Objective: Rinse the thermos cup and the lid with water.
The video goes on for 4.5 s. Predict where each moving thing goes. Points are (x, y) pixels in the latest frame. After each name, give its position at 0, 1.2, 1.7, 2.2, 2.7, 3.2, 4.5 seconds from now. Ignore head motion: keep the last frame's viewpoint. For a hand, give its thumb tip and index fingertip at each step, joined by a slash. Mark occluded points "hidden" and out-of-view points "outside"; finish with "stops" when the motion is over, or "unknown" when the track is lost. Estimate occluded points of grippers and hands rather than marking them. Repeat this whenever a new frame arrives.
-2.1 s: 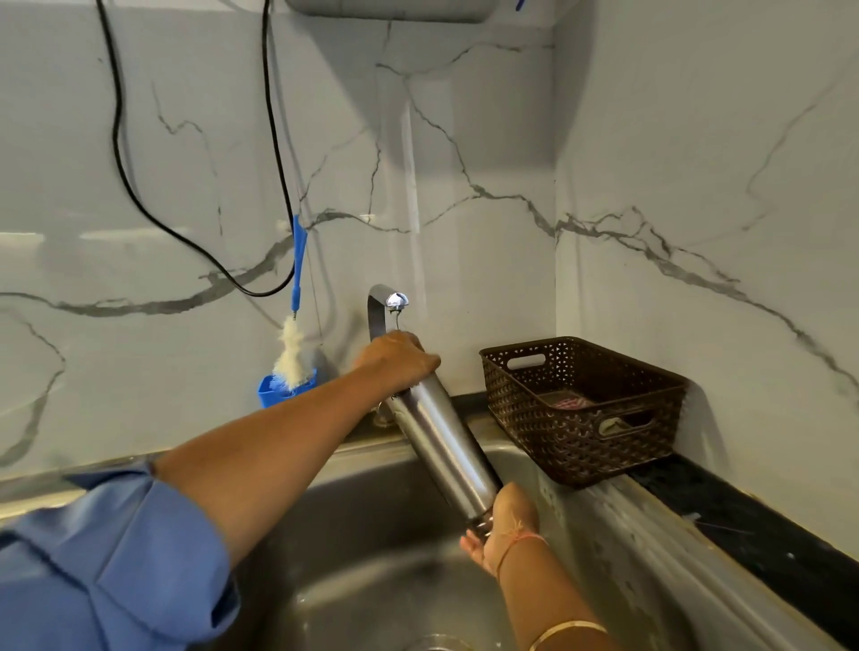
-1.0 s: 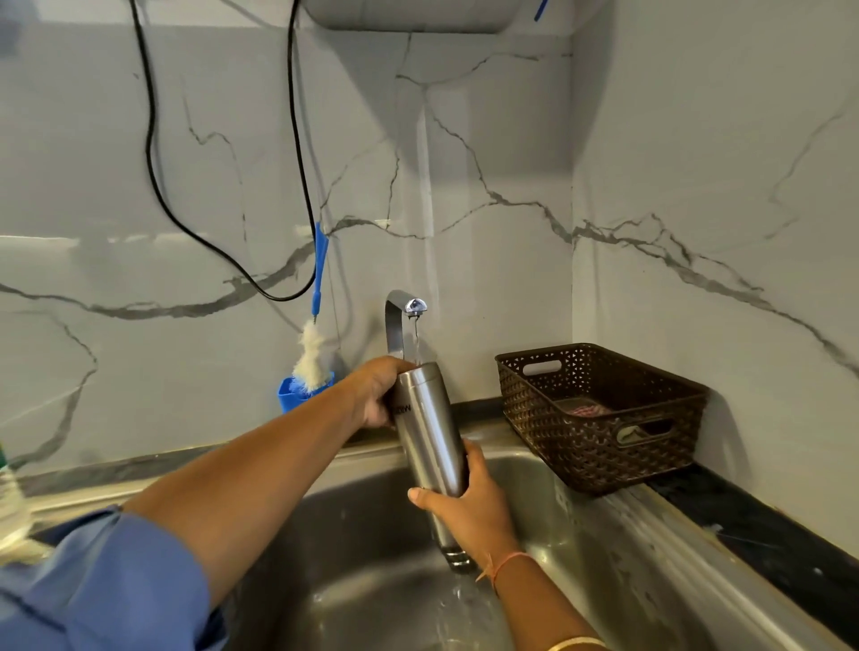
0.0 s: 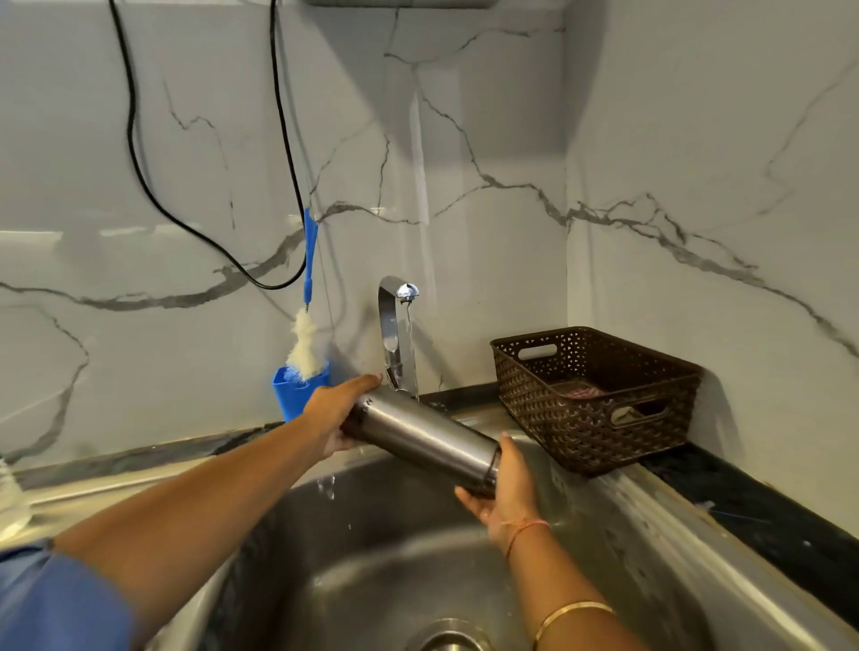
stainless steel thermos body: (425, 436) (433, 466) (421, 445) (425, 456) (423, 424) (425, 426) (412, 528)
left hand: (383, 380)/(359, 392) (466, 458)/(422, 412) (455, 443)/(403, 410) (460, 442)/(410, 409) (456, 412)/(400, 389) (458, 426)/(405, 396) (439, 558)/(432, 478)
right hand: (492, 432)/(475, 449) (502, 418)/(510, 433) (504, 418)/(512, 431) (508, 418)/(514, 433) (512, 418)/(518, 432) (515, 416)/(519, 431) (508, 425)/(491, 446)

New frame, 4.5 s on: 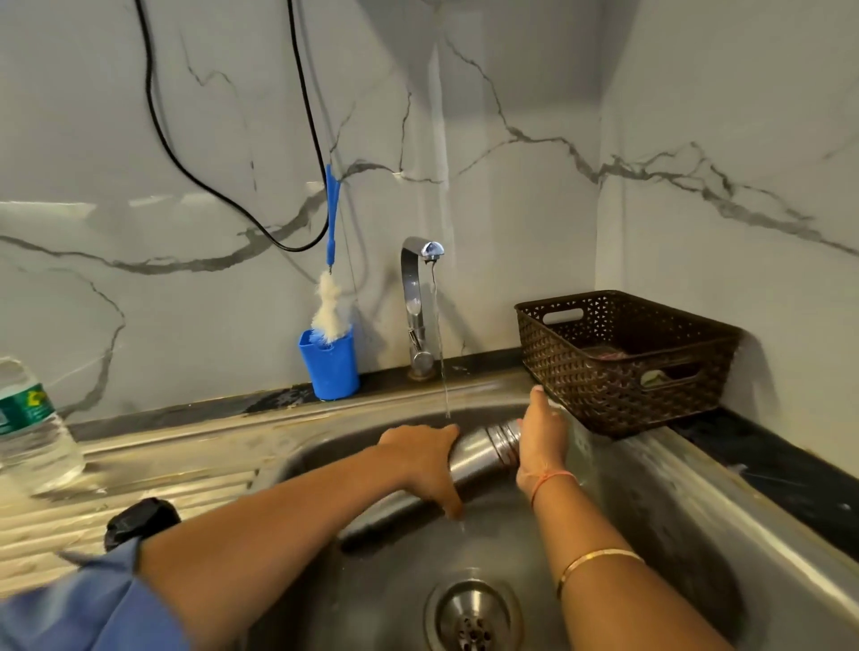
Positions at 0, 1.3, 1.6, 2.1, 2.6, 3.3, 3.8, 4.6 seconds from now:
stainless steel thermos body: (436, 483) (452, 372) (434, 364) (436, 366) (444, 395) (451, 440) (440, 464) (472, 479)
left hand: (463, 511)/(456, 437) (431, 401)/(468, 398) (414, 399)/(477, 385) (448, 326)/(422, 283) (464, 325)/(436, 317) (421, 466)/(431, 387) (420, 556)/(408, 417) (397, 402)/(393, 367)
right hand: (533, 387)/(514, 408) (455, 457)/(471, 404) (437, 433)/(478, 376) (441, 422)/(465, 387) (440, 449)/(449, 420) (478, 414)/(475, 434) (463, 400)/(465, 408) (431, 435)/(461, 418)

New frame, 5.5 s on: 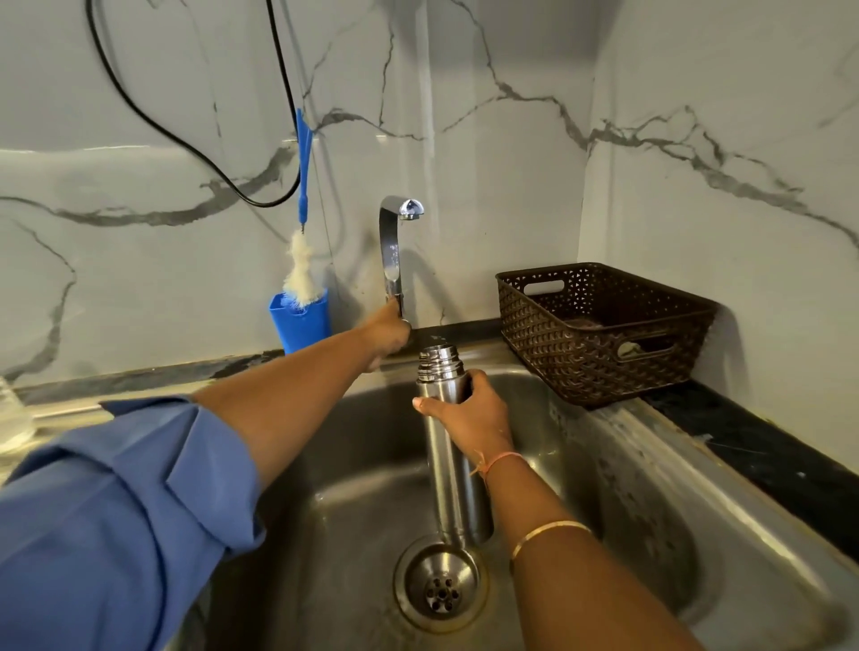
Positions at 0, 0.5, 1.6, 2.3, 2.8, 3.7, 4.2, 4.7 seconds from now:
stainless steel thermos body: (452, 447) (438, 453) (283, 423) (305, 398) (349, 397) (362, 386) (357, 395) (192, 450)
left hand: (418, 332)/(419, 311) (353, 405)/(359, 363) (314, 370)/(254, 327) (251, 322)/(248, 310) (276, 370)/(259, 348) (287, 386)/(275, 368) (289, 405)/(273, 360) (318, 504)/(285, 404)
right hand: (415, 402)/(443, 386) (430, 377)/(469, 374) (354, 455)/(415, 385) (304, 424)/(373, 351) (340, 402)/(403, 357) (353, 377)/(419, 349) (349, 384)/(411, 336) (216, 412)/(283, 346)

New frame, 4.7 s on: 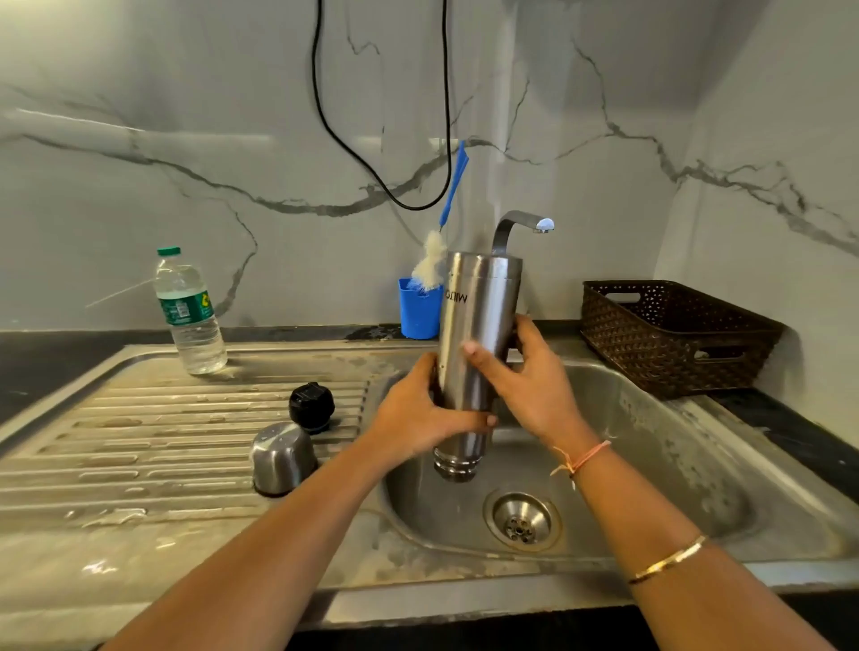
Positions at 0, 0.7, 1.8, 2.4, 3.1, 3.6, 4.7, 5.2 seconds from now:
stainless steel thermos body: (474, 360) (153, 331) (223, 316) stops
black thermos stopper lid: (311, 405) (311, 405) (311, 405) (311, 405) (311, 405) (338, 373) (547, 361) (544, 367)
left hand: (494, 418)/(458, 355) (204, 397)/(150, 335) (255, 362)/(222, 321) (237, 367)/(168, 316) (300, 378)/(292, 372) (354, 374)/(340, 347) (499, 326)/(506, 297) (498, 304)/(496, 290)
right hand: (468, 344)/(482, 313) (454, 361)/(449, 355) (418, 403)/(421, 422) (419, 404)/(422, 424) (410, 414)/(412, 431) (409, 387)/(411, 397) (530, 362)/(549, 344) (528, 366)/(549, 346)

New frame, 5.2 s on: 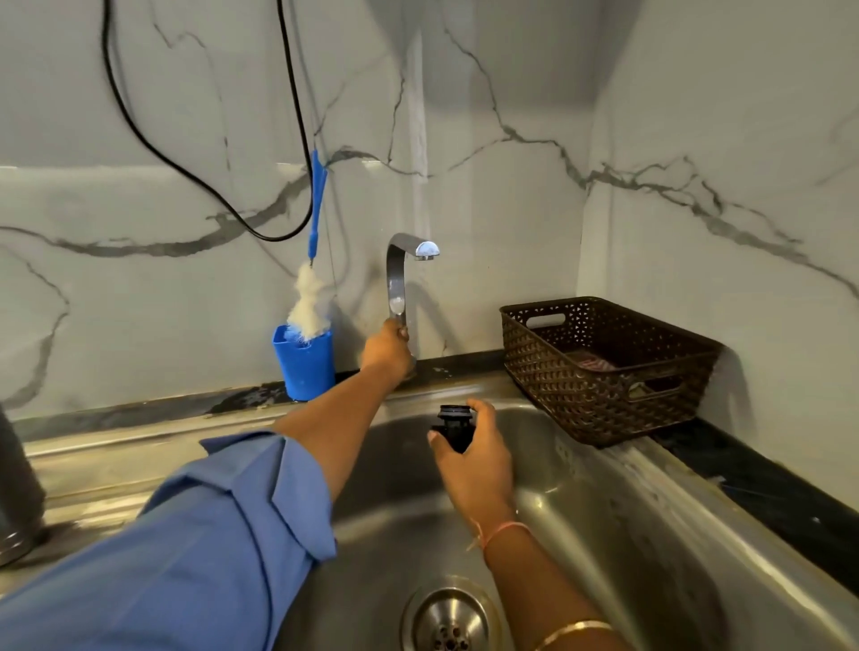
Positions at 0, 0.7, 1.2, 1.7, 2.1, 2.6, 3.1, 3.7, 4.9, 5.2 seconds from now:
black thermos stopper lid: (455, 427) (456, 428) (430, 409) (427, 395) (435, 385) (414, 384) (427, 363) (424, 356) (427, 384) (423, 391)
left hand: (400, 347)/(398, 329) (430, 381)/(437, 381) (389, 439)/(396, 426) (425, 355)/(437, 372) (434, 343)/(455, 357) (409, 359)/(433, 363) (406, 352)/(425, 356) (434, 367)/(418, 330) (431, 355)/(444, 364) (428, 362)/(428, 350)
right hand: (433, 430)/(459, 399) (437, 436)/(460, 406) (410, 415)/(431, 393) (426, 354)/(410, 392) (451, 341)/(438, 358) (416, 341)/(426, 361) (429, 352)/(428, 356) (436, 347)/(430, 347) (426, 342)/(406, 378) (416, 348)/(400, 367)

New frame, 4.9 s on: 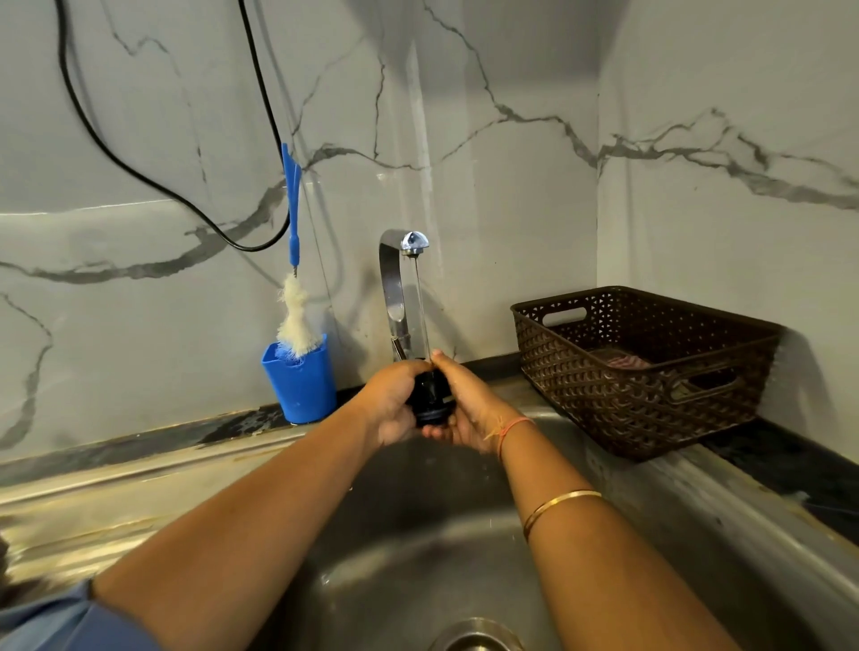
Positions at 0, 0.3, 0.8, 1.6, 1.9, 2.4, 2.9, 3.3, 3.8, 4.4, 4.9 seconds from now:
black thermos stopper lid: (431, 397) (428, 405) (427, 402) (340, 459) (265, 370) (239, 513) (72, 565) (78, 564) stops
steel thermos cup: outside outside outside outside outside outside outside outside outside (424, 442) (426, 382)
left hand: (434, 363)/(449, 373) (432, 372)/(432, 359) (453, 408)/(436, 378) (369, 507)/(302, 400) (270, 648)/(246, 501) outside outside outside outside (338, 460)/(352, 449) (416, 353)/(441, 367)
right hand: (427, 350)/(408, 392) (416, 357)/(401, 379) (413, 376)/(402, 394) (312, 485)/(345, 447) (243, 382)/(270, 341) (232, 543)/(246, 524) (21, 581)/(91, 550) (8, 568)/(129, 503) outside (396, 403)/(417, 416) (434, 333)/(429, 362)

